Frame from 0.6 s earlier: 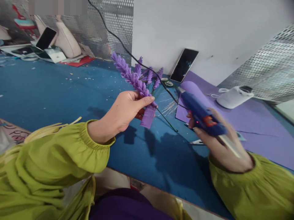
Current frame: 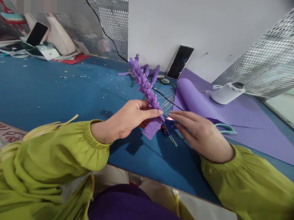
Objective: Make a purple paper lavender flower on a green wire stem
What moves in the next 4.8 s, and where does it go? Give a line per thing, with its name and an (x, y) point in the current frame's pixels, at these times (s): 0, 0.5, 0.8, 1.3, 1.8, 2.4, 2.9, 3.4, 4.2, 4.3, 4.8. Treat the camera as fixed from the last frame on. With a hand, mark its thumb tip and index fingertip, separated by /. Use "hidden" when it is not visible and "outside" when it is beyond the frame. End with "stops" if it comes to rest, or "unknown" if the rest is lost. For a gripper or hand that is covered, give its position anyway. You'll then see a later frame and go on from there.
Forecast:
purple paper lavender flower on wire stem: (147, 89) (165, 98) (166, 100) (167, 97) (159, 100) (165, 97) (165, 101) (166, 97) (163, 95) (163, 95) (162, 101)
blue hot glue gun: (169, 124) (171, 120) (172, 117) (174, 112) stops
left hand: (169, 113)/(161, 115) (180, 124)/(172, 130) (179, 126)/(172, 131) (179, 130)/(170, 135) (173, 125)/(163, 134) (172, 127)/(156, 135) (171, 125)/(158, 134) (174, 129)/(167, 137) (177, 130)/(168, 136) (177, 128)/(165, 136) (171, 124)/(160, 135)
right hand: (178, 125)/(167, 117) (175, 131)/(174, 133) (173, 132)/(174, 135) (177, 130)/(178, 134) (177, 129)/(174, 135) (170, 132)/(172, 134) (173, 129)/(174, 135) (172, 131)/(174, 133) (177, 132)/(178, 139) (176, 132)/(177, 139) (174, 127)/(175, 133)

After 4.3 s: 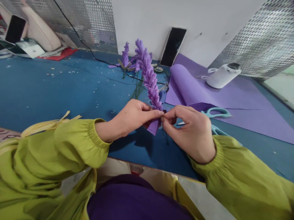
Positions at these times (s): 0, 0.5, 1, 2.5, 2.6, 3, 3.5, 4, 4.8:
purple paper lavender flower on wire stem: (151, 81) (149, 87) (154, 85) (153, 80) (148, 82) (147, 81) (153, 79) (149, 87) (133, 78)
blue hot glue gun: (163, 98) (163, 98) (163, 98) (163, 98) (163, 98) (163, 98) (163, 98) (163, 98) (164, 111)
left hand: (166, 114)/(155, 123) (161, 111)/(150, 123) (159, 112)/(147, 124) (165, 114)/(159, 121) (162, 112)/(156, 121) (162, 111)/(154, 122) (161, 112)/(156, 123) (168, 116)/(159, 120) (155, 96)/(149, 100)
right hand: (166, 118)/(167, 125) (162, 112)/(165, 119) (159, 116)/(164, 119) (165, 119)/(167, 123) (163, 117)/(164, 121) (161, 113)/(163, 118) (159, 118)/(164, 122) (157, 120)/(161, 124) (168, 108)/(158, 103)

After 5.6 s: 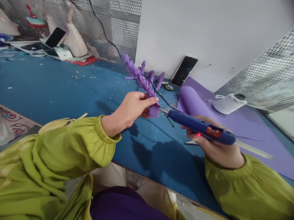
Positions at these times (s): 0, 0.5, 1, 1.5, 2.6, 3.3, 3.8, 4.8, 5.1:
purple paper lavender flower on wire stem: (142, 81) (144, 80) (141, 78) (143, 79) (139, 79) (163, 95) (170, 96) (160, 101) (162, 104)
blue hot glue gun: (201, 127) (195, 127) (192, 131) (192, 131) hidden (177, 118) stops
left hand: (160, 99)/(156, 103) (162, 101)/(158, 105) (162, 96)/(155, 102) (162, 99)/(157, 104) (158, 95)/(153, 101) (180, 123)/(172, 128) (181, 131)/(173, 135) (179, 130)/(171, 137) (174, 131)/(167, 140)
right hand: (186, 136)/(186, 125) (183, 136)/(188, 126) (182, 139)/(187, 131) (182, 139)/(187, 131) unknown

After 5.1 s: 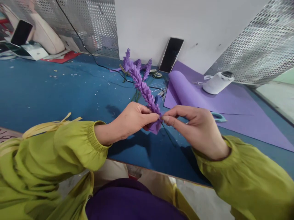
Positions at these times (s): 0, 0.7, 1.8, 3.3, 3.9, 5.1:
purple paper lavender flower on wire stem: (145, 91) (149, 89) (145, 92) (152, 87) (145, 86) (150, 84)
left hand: (160, 116)/(154, 126) (161, 115)/(153, 128) (165, 117)/(162, 125) (160, 120)/(160, 125) (161, 116)/(159, 124) (164, 117)/(159, 123)
right hand: (163, 117)/(163, 122) (160, 121)/(162, 123) (168, 122)/(167, 127) (163, 122)/(165, 123) (165, 117)/(164, 122) (164, 123)/(165, 129)

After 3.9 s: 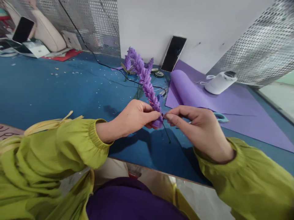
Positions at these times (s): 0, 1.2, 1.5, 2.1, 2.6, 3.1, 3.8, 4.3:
purple paper lavender flower on wire stem: (147, 85) (151, 82) (151, 85) (154, 85) (150, 83) (152, 83) (149, 84) (141, 84)
right hand: (166, 116)/(166, 122) (165, 122)/(167, 129) (162, 118)/(163, 123) (159, 121)/(162, 124) (159, 119)/(162, 123) (159, 123)/(162, 124) (164, 119)/(165, 122) (163, 117)/(163, 122)

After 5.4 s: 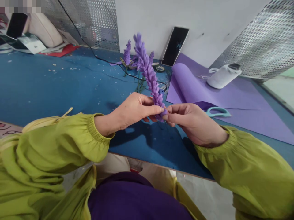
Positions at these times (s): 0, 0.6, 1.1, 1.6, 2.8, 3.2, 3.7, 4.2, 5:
purple paper lavender flower on wire stem: (151, 78) (149, 75) (136, 77) (133, 68) (139, 79) (142, 79) (148, 75) (151, 77) (145, 75)
left hand: (166, 110)/(163, 115) (165, 115)/(163, 116) (164, 108)/(163, 110) (161, 109)/(164, 112) (165, 105)/(162, 109) (167, 107)/(164, 110) (160, 88)/(160, 91) (166, 97)/(163, 98) (159, 90)/(151, 93)
right hand: (161, 118)/(167, 122) (166, 116)/(168, 119) (164, 110)/(167, 116) (162, 112)/(165, 116) (164, 110)/(165, 118) (161, 114)/(164, 121) (165, 106)/(161, 116) (158, 118)/(163, 124) (154, 126)/(156, 126)

